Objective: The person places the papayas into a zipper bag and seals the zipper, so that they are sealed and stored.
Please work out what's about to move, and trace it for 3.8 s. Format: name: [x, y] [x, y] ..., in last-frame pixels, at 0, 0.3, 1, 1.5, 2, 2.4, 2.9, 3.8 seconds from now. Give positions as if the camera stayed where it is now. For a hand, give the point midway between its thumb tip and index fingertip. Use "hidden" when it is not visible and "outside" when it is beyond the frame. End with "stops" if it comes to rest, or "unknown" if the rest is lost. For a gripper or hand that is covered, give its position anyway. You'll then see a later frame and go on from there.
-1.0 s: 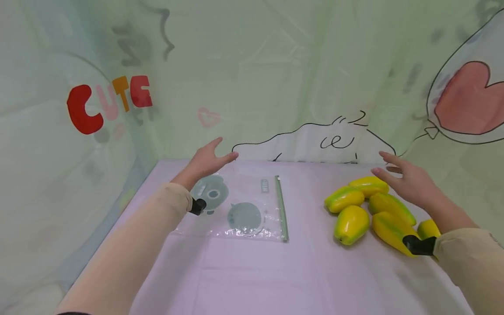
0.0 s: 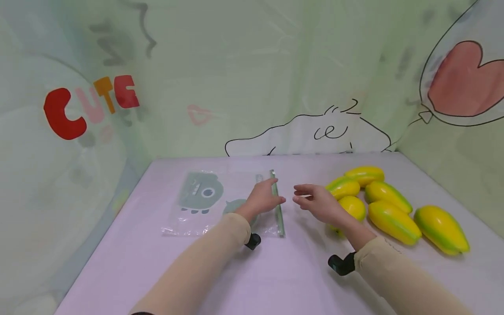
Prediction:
left hand: [292, 189] [292, 195] [289, 204] [279, 210] [282, 224] [279, 227] [280, 231] [281, 225]
right hand: [304, 193] [300, 203] [287, 219] [288, 218] [288, 219] stops

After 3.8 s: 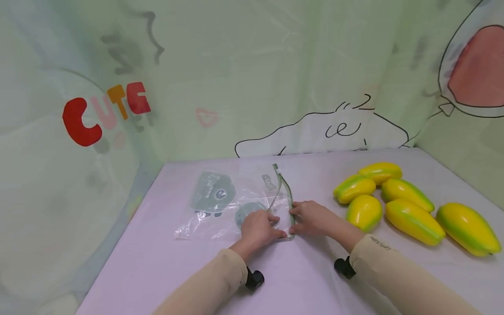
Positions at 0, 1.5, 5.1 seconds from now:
yellow-green papaya: [468, 229] [468, 229] [404, 179]
right hand: [301, 223] [302, 215] [431, 166]

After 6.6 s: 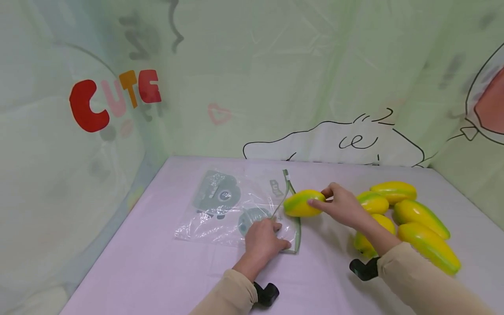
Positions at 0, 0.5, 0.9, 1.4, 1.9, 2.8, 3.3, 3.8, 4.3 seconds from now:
yellow-green papaya: [304, 204] [297, 202] [292, 203] [280, 199] [271, 194] [275, 196] [266, 195] [263, 194] [269, 195]
left hand: [296, 235] [296, 234] [296, 233] [296, 230] [297, 228] [301, 225] [301, 224] [296, 223] [299, 226]
right hand: [326, 199] [318, 198] [317, 201] [307, 203] [297, 198] [300, 197] [293, 197] [290, 196] [314, 190]

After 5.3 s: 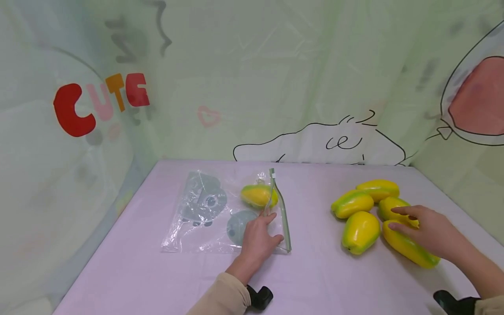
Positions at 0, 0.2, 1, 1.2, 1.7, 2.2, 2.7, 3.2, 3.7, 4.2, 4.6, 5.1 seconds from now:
yellow-green papaya: [410, 243] [410, 243] [419, 237] [415, 229] [381, 193] [322, 193] [305, 199] [299, 201] [293, 201] [291, 200] [294, 199] [276, 206]
right hand: [402, 218] [402, 225] [418, 216] [420, 208] [407, 182] [347, 186] [328, 196] [323, 199] [315, 197] [312, 198] [315, 200] [300, 206]

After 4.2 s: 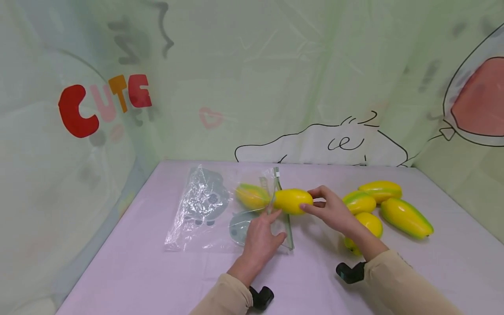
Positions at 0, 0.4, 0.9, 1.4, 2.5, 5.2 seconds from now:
yellow-green papaya: [293, 201] [296, 200] [279, 207] [260, 203] [254, 207] [254, 207]
yellow-green papaya: [406, 217] [406, 217] [406, 217] [406, 217] [406, 217] [430, 224]
right hand: [315, 198] [318, 201] [302, 206] [291, 201] [338, 196] [432, 205]

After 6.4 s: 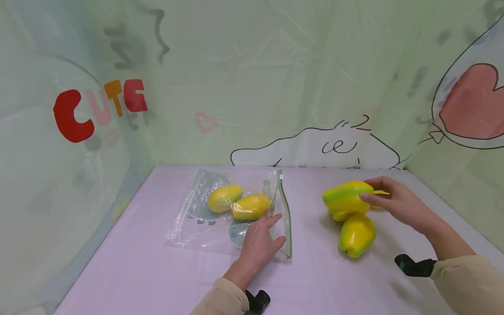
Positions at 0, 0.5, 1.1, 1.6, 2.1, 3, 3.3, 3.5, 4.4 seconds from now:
yellow-green papaya: [348, 198] [302, 204] [298, 214] [283, 209] [273, 205] [259, 200] [252, 201] [249, 202] [245, 202]
right hand: [372, 189] [325, 200] [318, 210] [306, 209] [297, 208] [289, 200] [285, 201] [283, 202] [282, 209]

